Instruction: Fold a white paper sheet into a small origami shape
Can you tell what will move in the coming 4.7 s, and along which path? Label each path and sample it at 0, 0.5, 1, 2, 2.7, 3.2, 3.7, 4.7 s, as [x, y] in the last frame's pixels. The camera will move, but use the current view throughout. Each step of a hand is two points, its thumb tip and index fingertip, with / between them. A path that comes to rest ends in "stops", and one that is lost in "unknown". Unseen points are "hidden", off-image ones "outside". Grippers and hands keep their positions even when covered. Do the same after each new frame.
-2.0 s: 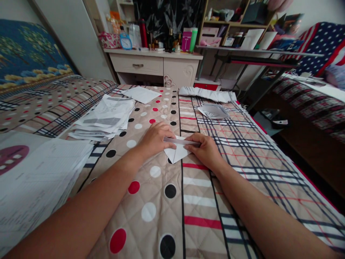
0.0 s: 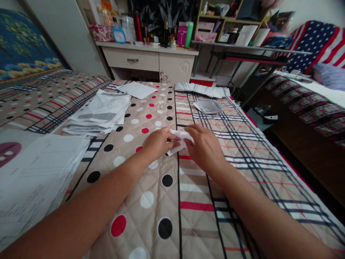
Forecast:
folded white paper sheet: [180, 140] [168, 140] [172, 139] [173, 122] [173, 151] [172, 156] stops
left hand: [177, 143]/[179, 140] [159, 134]/[153, 129] [158, 133]/[158, 130] [177, 126]/[175, 124] [169, 147]/[172, 138] [163, 146]/[166, 147] [160, 146]/[167, 150] [154, 147]/[162, 150]
right hand: [185, 142]/[181, 133] [168, 155]/[171, 137] [184, 140]/[185, 126] [186, 126]/[191, 118] [183, 150]/[180, 140] [185, 149]/[182, 151] [189, 149]/[182, 152] [192, 150]/[185, 150]

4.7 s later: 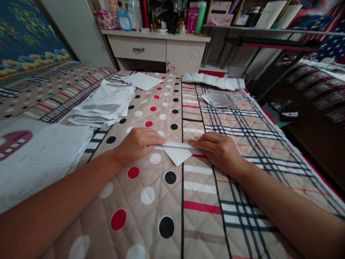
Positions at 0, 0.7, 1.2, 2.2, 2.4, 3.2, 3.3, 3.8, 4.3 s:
left hand: [158, 141]/[167, 144] [156, 143]/[161, 147] [156, 145]/[160, 149] stops
right hand: [199, 146]/[191, 146] [197, 152]/[192, 153] [200, 149]/[197, 155] [205, 154]/[195, 153] [203, 154]/[196, 153] [205, 150]/[197, 153] [205, 150]/[197, 154] [204, 154]/[199, 157] [204, 154]/[200, 157]

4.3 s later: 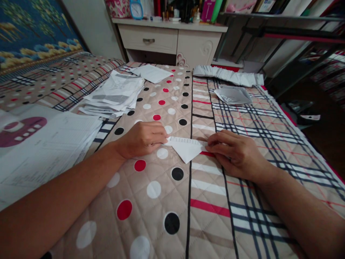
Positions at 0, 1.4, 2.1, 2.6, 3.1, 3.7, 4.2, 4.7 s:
folded white paper sheet: [187, 149] [186, 116] [185, 125] [177, 129] [190, 118] [168, 120] [169, 121] [164, 122]
left hand: [164, 140]/[167, 144] [183, 104]/[177, 106] [196, 115]/[188, 110] [180, 96]/[174, 111] [197, 109]/[190, 115] [174, 95]/[169, 103] [182, 118]/[175, 114] [170, 98]/[163, 102]
right hand: [214, 153]/[209, 156] [198, 121]/[198, 120] [187, 119]/[188, 130] [179, 124]/[181, 132] [193, 114]/[192, 126] [171, 132]/[178, 144] [174, 131]/[182, 143] [171, 135]/[178, 144]

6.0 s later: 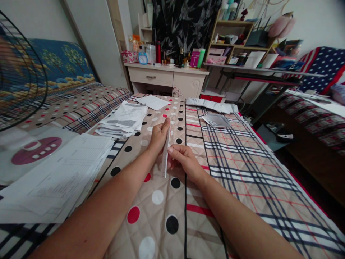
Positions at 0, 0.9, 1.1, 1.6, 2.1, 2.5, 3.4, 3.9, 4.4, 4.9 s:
folded white paper sheet: [166, 150] [167, 153] [167, 153] [168, 154] [172, 157] [191, 143] [191, 142] [188, 137] [184, 134] [185, 133]
left hand: [169, 117]/[167, 134] [172, 120]/[168, 135] [173, 120]/[169, 136] [173, 120]/[168, 136] [166, 119]/[162, 133] [181, 137]/[194, 135] [182, 145]/[187, 143] [187, 147]/[182, 147] [187, 138]/[183, 136] [186, 142]/[184, 142]
right hand: [168, 148]/[169, 161] [170, 146]/[168, 162] [170, 147]/[167, 163] [172, 149]/[170, 162] [173, 152]/[177, 156] [194, 139]/[196, 145] [196, 138]/[196, 142] [194, 135]/[194, 141] [188, 139]/[188, 135] [190, 138]/[190, 137]

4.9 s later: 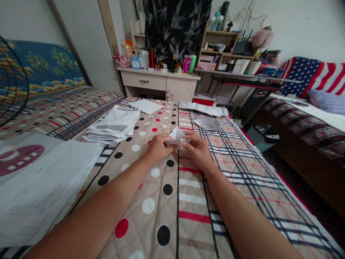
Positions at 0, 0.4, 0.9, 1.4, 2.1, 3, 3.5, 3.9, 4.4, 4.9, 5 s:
folded white paper sheet: [177, 137] [176, 144] [180, 146] [181, 147] [183, 150] [175, 154] [181, 139] [177, 145] [173, 142] [168, 147] [167, 148]
left hand: [178, 146]/[177, 146] [176, 137]/[178, 141] [178, 143]/[178, 138] [176, 141]/[177, 143] [180, 144]/[181, 146] [177, 137]/[175, 145] [180, 141]/[177, 140] [180, 140]/[178, 138] [173, 134]/[173, 136] [175, 134]/[180, 138] [175, 133]/[179, 138]
right hand: [182, 142]/[182, 140] [182, 140]/[179, 143] [183, 139]/[182, 145] [182, 139]/[184, 148] [183, 140]/[185, 148] [178, 142]/[176, 149] [182, 140]/[188, 131] [180, 141]/[181, 140] [187, 136]/[181, 137] [173, 144]/[175, 141] [173, 145]/[177, 143]

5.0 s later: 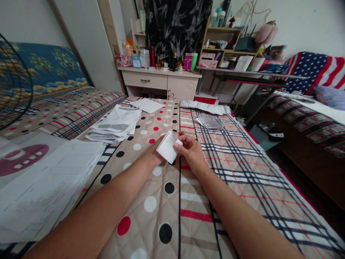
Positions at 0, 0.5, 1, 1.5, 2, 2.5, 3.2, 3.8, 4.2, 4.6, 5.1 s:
folded white paper sheet: [168, 147] [179, 142] [181, 146] [179, 149] [181, 149] [181, 150] [180, 150] [180, 154] [181, 151] [179, 147] [179, 148]
left hand: [177, 132]/[180, 137] [182, 143]/[179, 132] [176, 140]/[180, 136] [176, 139]/[177, 140] [178, 141]/[180, 142] [178, 140]/[180, 141] [181, 140]/[180, 138] [183, 144]/[179, 145] [181, 145]/[179, 146] [177, 147]/[176, 145] [176, 149]/[180, 142]
right hand: [174, 143]/[178, 142] [182, 138]/[187, 143] [182, 139]/[186, 144] [181, 140]/[186, 147] [182, 142]/[185, 144] [181, 142]/[185, 147] [183, 143]/[179, 142] [184, 141]/[183, 146] [183, 139]/[184, 144] [181, 144]/[181, 142] [185, 147]/[187, 145]

